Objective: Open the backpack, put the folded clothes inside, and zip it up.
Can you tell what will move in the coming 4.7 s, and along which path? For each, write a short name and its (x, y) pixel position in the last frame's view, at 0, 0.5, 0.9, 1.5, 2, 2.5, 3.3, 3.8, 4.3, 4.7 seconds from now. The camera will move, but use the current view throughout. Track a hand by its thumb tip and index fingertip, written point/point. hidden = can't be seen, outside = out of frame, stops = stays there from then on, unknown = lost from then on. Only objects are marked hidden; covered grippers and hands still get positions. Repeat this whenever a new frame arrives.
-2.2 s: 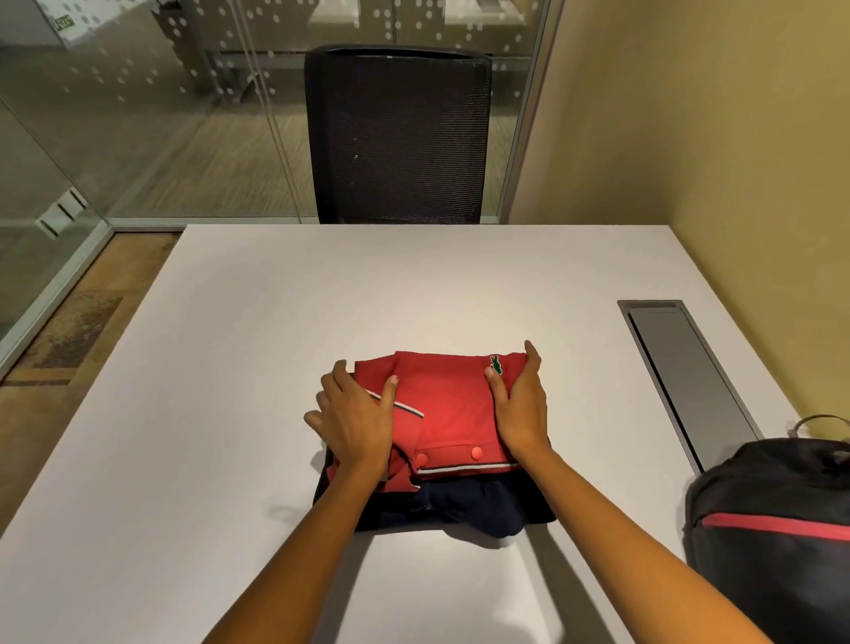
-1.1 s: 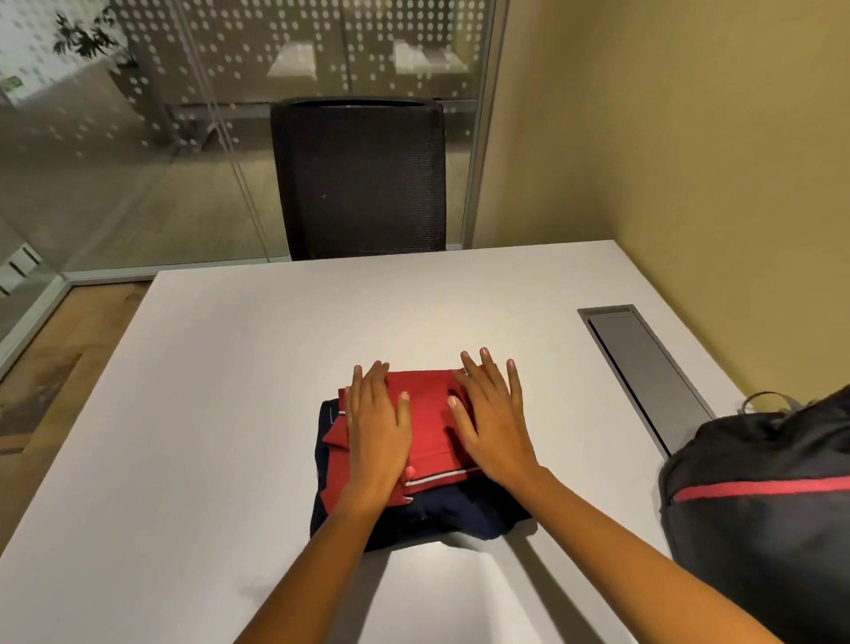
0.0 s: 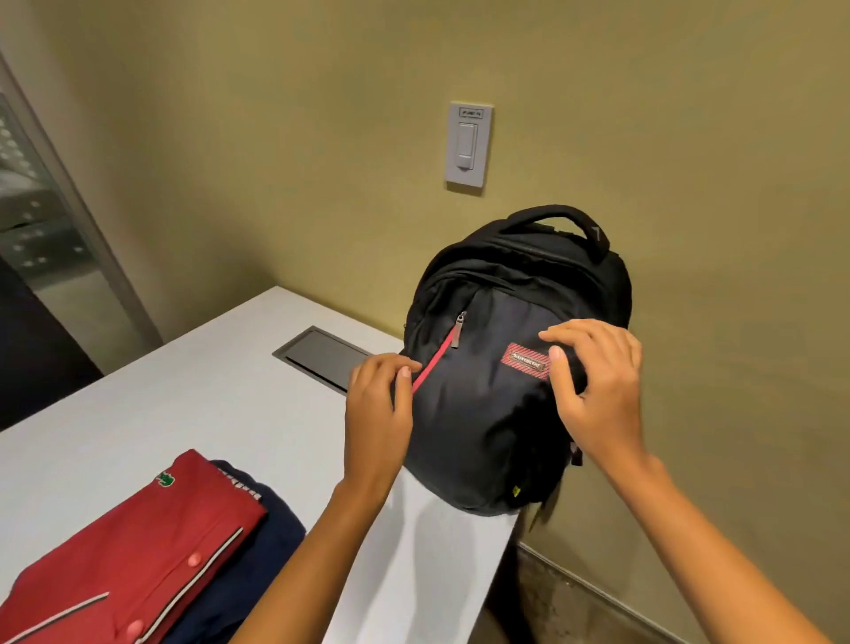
black backpack with red trim: (511, 365) (511, 365) (511, 364) (513, 359) (513, 358) (511, 348) (523, 341) (514, 341) (511, 333) (505, 341)
left hand: (400, 369)/(415, 367) (500, 284)/(512, 283) (456, 265)/(436, 250) (485, 290)/(483, 282) (425, 319)/(435, 321) (420, 315)/(421, 329) (441, 234)/(454, 247) (439, 261)/(442, 262) (455, 249)/(459, 251) (566, 256)/(563, 248)
right hand: (560, 347)/(548, 339) (595, 298)/(588, 275) (538, 268)/(529, 234) (508, 273)/(494, 254) (518, 286)/(500, 258) (512, 277)/(498, 258) (463, 273)/(472, 261) (484, 244)/(492, 238) (591, 266)/(596, 254) (597, 254)/(601, 247)

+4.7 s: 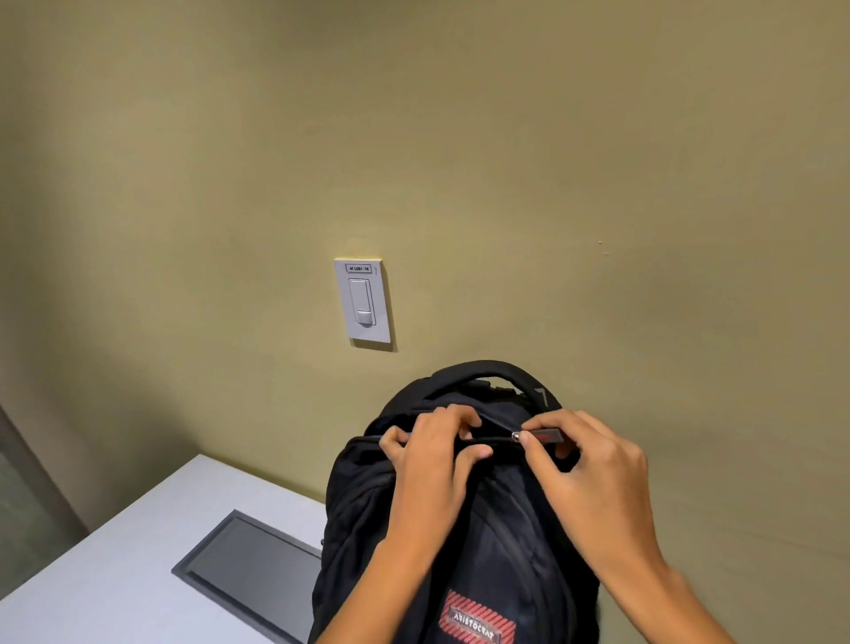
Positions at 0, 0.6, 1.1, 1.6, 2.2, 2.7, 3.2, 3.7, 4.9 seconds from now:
black backpack with red trim: (458, 524) (449, 554) (453, 565) (464, 534) (454, 524) (456, 494) (440, 554) stops
left hand: (491, 444)/(484, 435) (566, 487)/(562, 481) (516, 503)/(515, 520) (443, 543)/(449, 553) outside outside outside outside outside
right hand: (528, 444)/(529, 438) (599, 503)/(605, 506) (591, 637)/(594, 642) outside/(593, 641) (491, 628)/(469, 616) outside outside outside outside

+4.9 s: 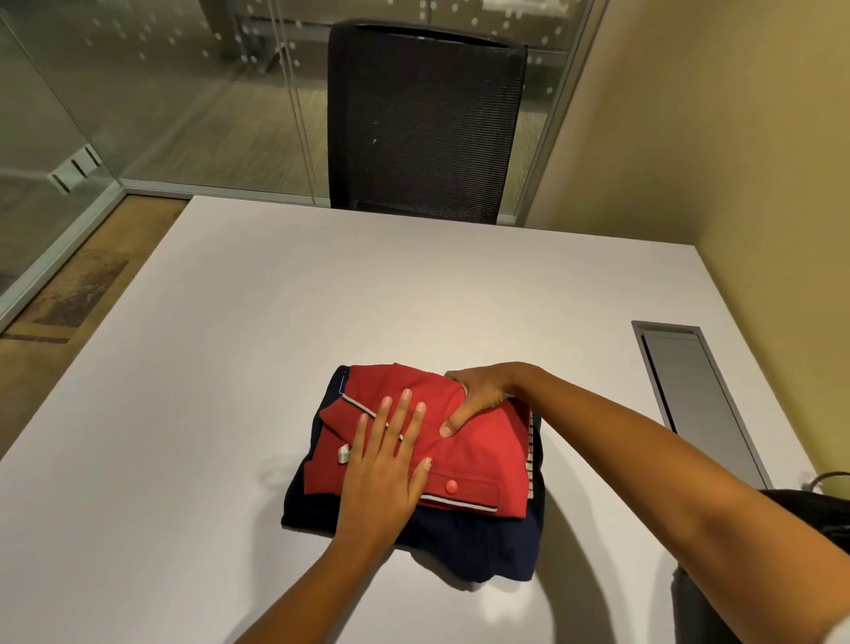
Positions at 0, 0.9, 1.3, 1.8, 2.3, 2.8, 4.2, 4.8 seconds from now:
stack of folded red and navy clothes: (425, 465) (412, 527) (413, 539) (530, 395) hidden hidden outside outside
left hand: (423, 454)/(413, 403) (393, 539)/(383, 490) (395, 548)/(383, 498) (497, 476)/(473, 405) unknown
right hand: (442, 436)/(439, 403) (420, 534)/(446, 457) (416, 541)/(431, 444) (530, 441)/(597, 325) unknown

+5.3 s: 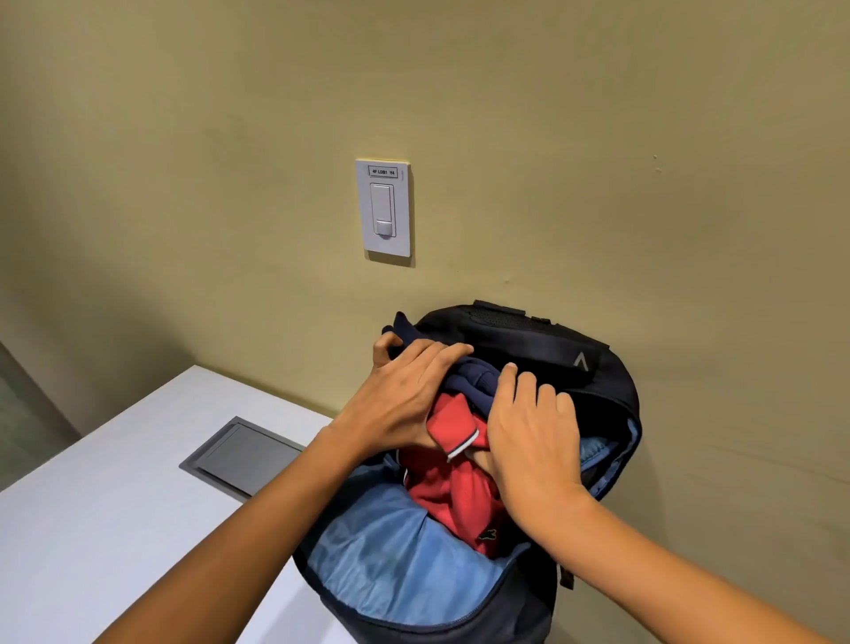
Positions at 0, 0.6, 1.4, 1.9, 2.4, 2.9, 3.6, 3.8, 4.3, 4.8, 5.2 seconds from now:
stack of folded red and navy clothes: (458, 438) (460, 444) (475, 449) (473, 443) (471, 453) (488, 444) (502, 449) (505, 452) (487, 460) (489, 450) (534, 394)
black backpack with red trim: (465, 485) (458, 481) (458, 476) (455, 469) (456, 470) (456, 459) (473, 461) (473, 486) (473, 486) (472, 508) (472, 494)
left hand: (466, 441)/(466, 343) (459, 317)/(458, 306) (490, 292)/(477, 278) (446, 341)/(442, 313) (427, 331)/(447, 307) (415, 306)/(407, 302) (438, 338)/(447, 337) (458, 387)/(464, 389) (394, 580)/(392, 552) (432, 527)/(418, 519) (502, 372)/(504, 376)
right hand: (483, 475)/(528, 389) (513, 460)/(505, 368) (526, 453)/(500, 377) (520, 452)/(493, 375) (517, 450)/(486, 380) (532, 409)/(512, 357) (528, 429)/(523, 373) (537, 417)/(526, 365) (527, 422)/(526, 370) (526, 430)/(530, 375) (559, 428)/(552, 392)

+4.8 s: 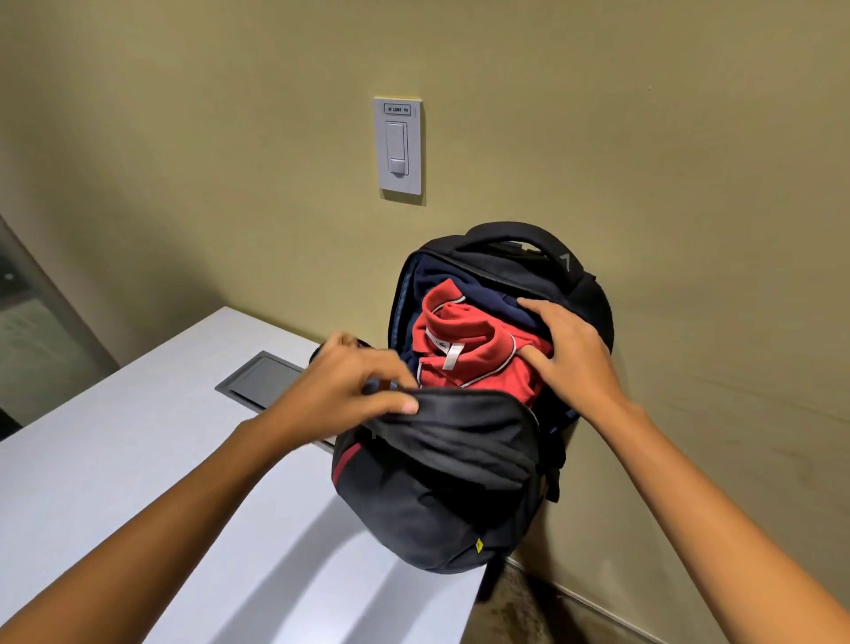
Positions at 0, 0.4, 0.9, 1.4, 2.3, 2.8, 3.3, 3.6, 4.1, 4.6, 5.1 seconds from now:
stack of folded red and navy clothes: (475, 343) (515, 292) stops
left hand: (424, 399)/(414, 397) (495, 289)/(497, 292) (509, 282)/(510, 286) (506, 284)/(510, 285) (574, 367)/(584, 360) (578, 412)/(576, 428) (536, 454)/(550, 456) (558, 384)/(569, 390) (573, 322)/(572, 313) (550, 311)/(539, 311) (567, 309)/(563, 319)
right hand: (517, 348)/(523, 301) (546, 345)/(541, 313) (555, 417)/(575, 407) (554, 461)/(534, 448) (562, 427)/(559, 441) (581, 460)/(571, 437) (560, 455)/(549, 447) (553, 459)/(555, 452) (539, 456)/(558, 456) (582, 409)/(581, 403) (566, 365)/(573, 353)

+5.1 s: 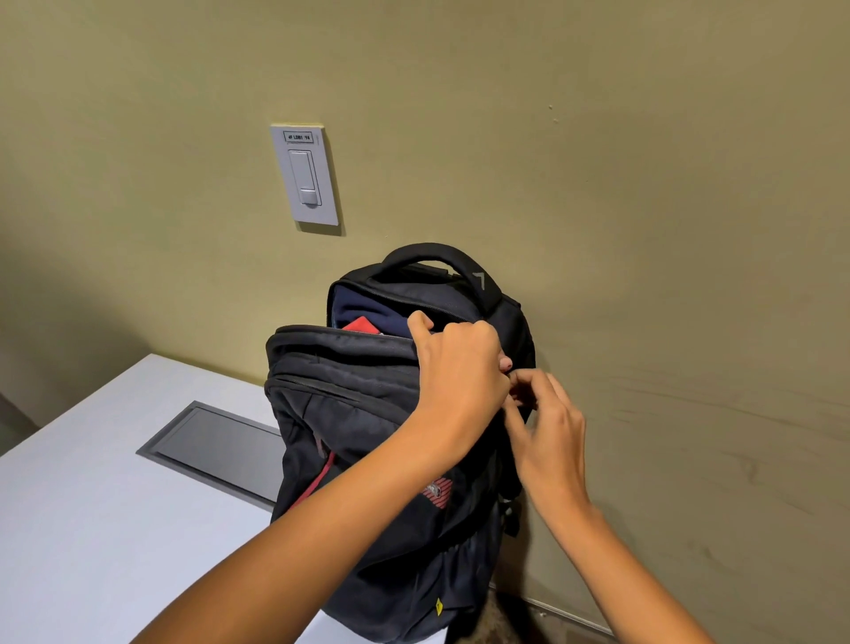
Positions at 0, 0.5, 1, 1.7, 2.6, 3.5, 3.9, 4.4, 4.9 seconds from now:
black backpack with red trim: (401, 445) (405, 444) (402, 443) (398, 439) (403, 420) (411, 417) (406, 422) (378, 412) (374, 410)
left hand: (495, 342)/(493, 352) (459, 317)/(468, 328) (411, 293)/(425, 308) (311, 286)/(319, 299) (299, 316)/(309, 324) (289, 387)/(293, 397) (286, 384)/(294, 389) (404, 402)/(367, 361) (382, 387)/(349, 351)
right hand: (503, 399)/(509, 387) (506, 391)/(516, 386) (457, 347)/(469, 325) (458, 332)/(461, 330) (364, 323)/(360, 309) (336, 330)/(346, 323) (352, 288)/(366, 275) (426, 236)/(409, 225) (360, 256)/(350, 217)

